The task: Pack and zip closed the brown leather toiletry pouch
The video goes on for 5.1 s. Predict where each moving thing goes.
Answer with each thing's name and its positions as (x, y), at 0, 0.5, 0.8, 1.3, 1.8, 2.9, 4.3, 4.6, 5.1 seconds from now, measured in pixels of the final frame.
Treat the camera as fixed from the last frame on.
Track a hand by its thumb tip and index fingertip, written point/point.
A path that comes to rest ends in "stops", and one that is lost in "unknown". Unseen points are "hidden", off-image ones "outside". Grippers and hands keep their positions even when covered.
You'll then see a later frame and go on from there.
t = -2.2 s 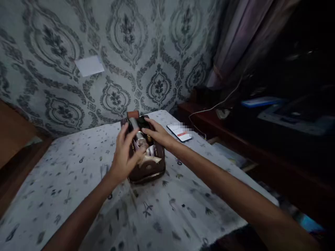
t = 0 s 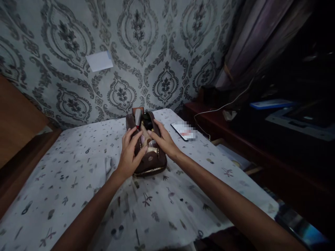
left hand: (144, 146)/(142, 132) (141, 142)/(142, 131) (147, 145)/(141, 131) (128, 114)/(130, 112) (130, 116)/(129, 112) (130, 116)/(130, 113) (140, 115)/(142, 114) (139, 115)/(139, 115) (140, 112)/(137, 115)
right hand: (147, 131)/(152, 119) (143, 134)/(151, 119) (144, 131)/(150, 119) (137, 114)/(137, 111) (136, 119)/(135, 117) (139, 138)/(136, 130) (134, 137)/(137, 127) (133, 139)/(131, 130) (133, 140)/(131, 130)

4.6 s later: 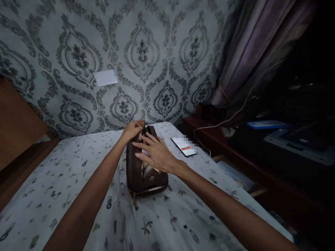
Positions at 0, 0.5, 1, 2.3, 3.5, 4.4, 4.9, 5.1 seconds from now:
right hand: (135, 154)/(133, 143) (135, 155)/(132, 144) (134, 155)/(132, 145) (143, 128)/(142, 124) unknown

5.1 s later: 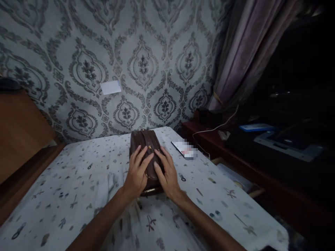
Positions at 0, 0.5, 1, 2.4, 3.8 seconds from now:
left hand: (145, 168)/(153, 153) (131, 139)/(133, 134) (138, 132)/(136, 136) (139, 129)/(135, 129) (149, 126)/(145, 126)
right hand: (155, 163)/(154, 150) (146, 169)/(153, 152) (148, 169)/(154, 152) (148, 168)/(153, 153) (147, 173)/(153, 155)

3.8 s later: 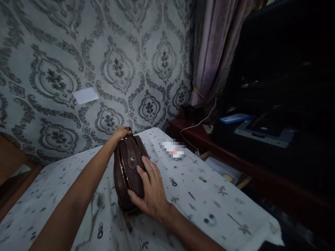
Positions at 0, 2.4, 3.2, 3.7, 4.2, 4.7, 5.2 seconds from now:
left hand: (133, 131)/(129, 133) (123, 136)/(123, 134) (135, 132)/(132, 135) (125, 139)/(121, 137) (120, 141)/(120, 140) (126, 142)/(126, 137) (136, 138)/(131, 141)

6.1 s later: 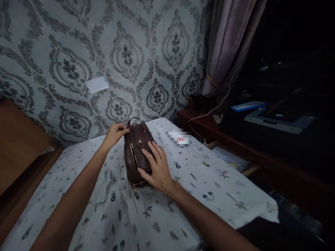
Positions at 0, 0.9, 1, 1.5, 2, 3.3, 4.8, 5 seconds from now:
left hand: (129, 129)/(126, 132) (130, 128)/(128, 131) (129, 128)/(127, 131) (129, 130)/(128, 133) (130, 133)/(126, 136) (148, 128)/(140, 129) (147, 152)/(142, 135) (147, 152)/(142, 137)
right hand: (140, 166)/(141, 149) (138, 168)/(140, 150) (139, 168)/(141, 149) (139, 167)/(140, 149) (139, 167)/(140, 149) (139, 168)/(139, 154) (153, 152)/(154, 139) (149, 168)/(152, 138)

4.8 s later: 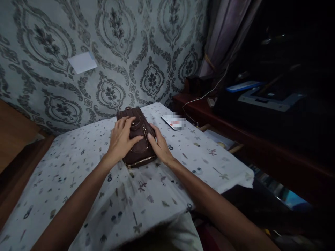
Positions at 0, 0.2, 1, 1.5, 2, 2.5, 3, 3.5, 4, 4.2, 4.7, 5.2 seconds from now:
left hand: (142, 135)/(136, 118) (142, 135)/(136, 120) (140, 150)/(136, 123) (137, 152)/(129, 119) (125, 121)/(126, 120) (122, 118)/(121, 122) (123, 123)/(121, 127) (137, 118)/(136, 115) (141, 115)/(138, 116) (142, 114)/(139, 116) (147, 120)/(139, 122) (128, 118)/(124, 122)
right hand: (147, 134)/(149, 122) (144, 149)/(146, 121) (144, 149)/(147, 122) (135, 146)/(143, 124) (138, 147)/(130, 139) (138, 149)/(129, 142) (138, 149)/(130, 142) (137, 149)/(140, 132) (147, 138)/(151, 125) (146, 138)/(151, 125) (147, 138)/(151, 124) (142, 147)/(138, 137)

